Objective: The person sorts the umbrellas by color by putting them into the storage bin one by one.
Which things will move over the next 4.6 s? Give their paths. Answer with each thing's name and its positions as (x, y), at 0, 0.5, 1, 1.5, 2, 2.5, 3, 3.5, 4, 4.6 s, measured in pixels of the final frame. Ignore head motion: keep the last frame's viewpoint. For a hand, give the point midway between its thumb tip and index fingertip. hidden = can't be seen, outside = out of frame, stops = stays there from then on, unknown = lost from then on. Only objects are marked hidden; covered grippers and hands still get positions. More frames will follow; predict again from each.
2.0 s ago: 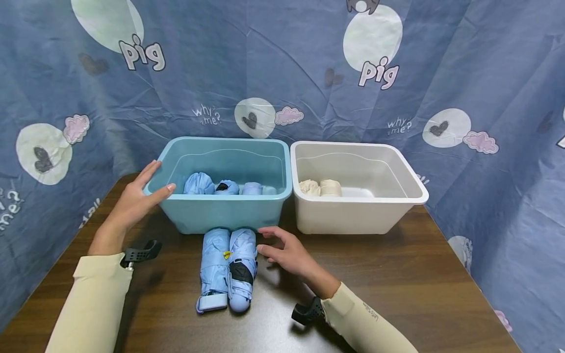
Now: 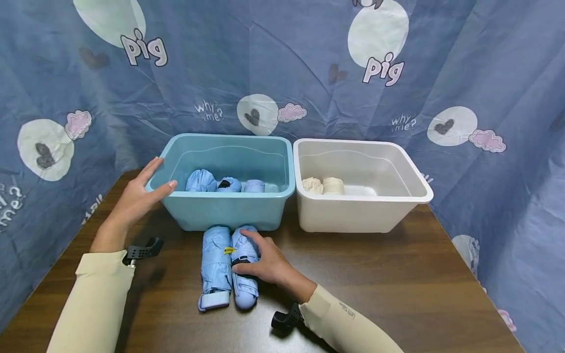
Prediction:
light blue folded umbrella with black band and rounded handle: (245, 267) (253, 267) (264, 266) (272, 265) (276, 257) (282, 230) (281, 193) (278, 167) (273, 164) (270, 165)
right hand: (229, 247) (239, 246) (250, 244) (258, 241) (264, 232) (271, 203) (270, 171) (266, 147) (261, 143) (256, 148)

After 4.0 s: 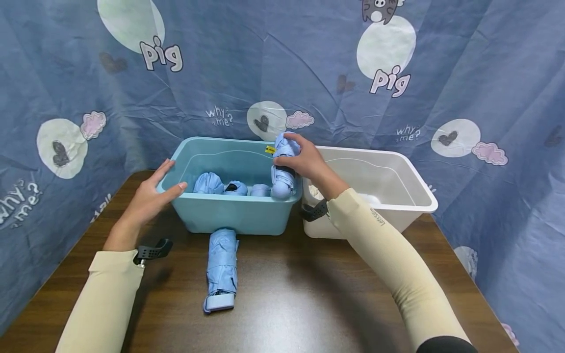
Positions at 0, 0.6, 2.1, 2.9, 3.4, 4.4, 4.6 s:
light blue folded umbrella with black band and rounded handle: (283, 169) (279, 169) (276, 187) stops
right hand: (271, 147) (266, 152) (272, 159) (279, 176) (275, 198) (238, 231) (232, 233)

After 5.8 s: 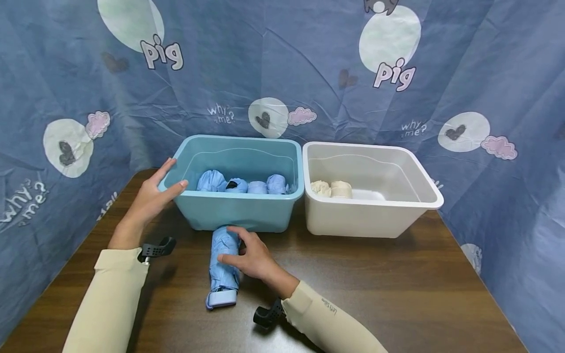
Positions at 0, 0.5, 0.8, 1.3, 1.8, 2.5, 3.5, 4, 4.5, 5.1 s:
light blue folded umbrella with flat rectangular handle: (224, 267) (225, 267) (225, 266) (223, 266) (228, 266) (234, 263) (234, 254) (239, 245) (253, 220) (260, 190)
right hand: (216, 241) (212, 243) (210, 243) (209, 247) (215, 245) (222, 243) (224, 232) (231, 221) (246, 199) (255, 168)

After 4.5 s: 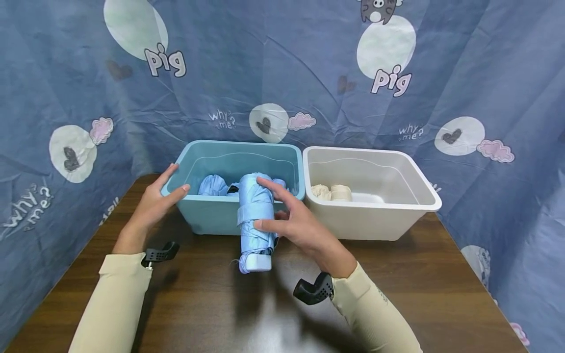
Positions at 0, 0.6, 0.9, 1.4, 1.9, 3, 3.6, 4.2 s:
light blue folded umbrella with flat rectangular handle: (256, 222) (263, 192) (264, 180) (263, 164) (258, 164) (267, 173) (265, 187) (265, 187)
right hand: (249, 201) (257, 171) (258, 160) (257, 147) (253, 147) (256, 163) stops

